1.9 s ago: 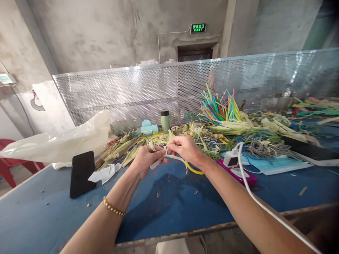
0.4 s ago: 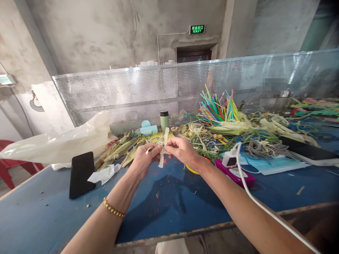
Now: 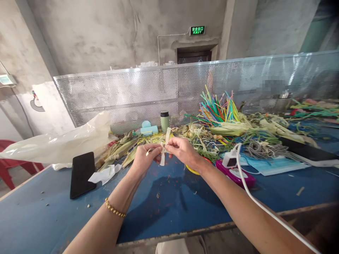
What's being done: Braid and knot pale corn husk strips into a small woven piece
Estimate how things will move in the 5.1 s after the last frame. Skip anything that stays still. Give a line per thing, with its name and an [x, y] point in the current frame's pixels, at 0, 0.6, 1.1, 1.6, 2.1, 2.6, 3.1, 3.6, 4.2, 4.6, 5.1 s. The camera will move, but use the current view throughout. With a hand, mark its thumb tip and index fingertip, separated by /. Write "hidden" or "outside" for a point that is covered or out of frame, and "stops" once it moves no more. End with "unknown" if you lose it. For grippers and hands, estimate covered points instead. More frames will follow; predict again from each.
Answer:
pale corn husk braid: [164, 148] [161, 154] [156, 162] [160, 163] stops
left hand: [166, 147]/[164, 151] [165, 156]/[159, 161] [160, 159]/[158, 163] [162, 160]/[161, 162] [168, 164]/[164, 166] [165, 162]/[159, 165] [163, 161]/[157, 163] [165, 163]/[158, 165] [165, 164]/[160, 165] stops
right hand: [165, 147]/[168, 150] [162, 155]/[163, 157] [167, 159]/[170, 167] [161, 167]/[167, 175] [164, 170]/[169, 174] [162, 171]/[167, 174] [163, 174]/[167, 178] [161, 170]/[166, 178] [160, 168]/[163, 172] [159, 169]/[163, 169] [160, 165]/[163, 167]

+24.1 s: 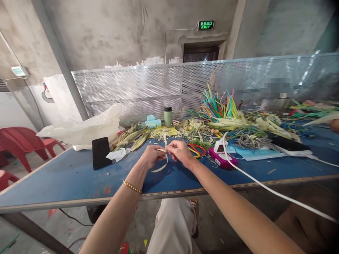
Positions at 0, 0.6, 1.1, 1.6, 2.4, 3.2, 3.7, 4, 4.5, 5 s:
left hand: [170, 152]/[166, 152] [171, 152]/[165, 155] [171, 154]/[166, 156] [167, 150]/[162, 154] [168, 152]/[164, 154] [164, 147]/[161, 150] [167, 150]/[162, 153] [167, 149]/[161, 154] [166, 148]/[160, 152] [169, 151]/[165, 153]

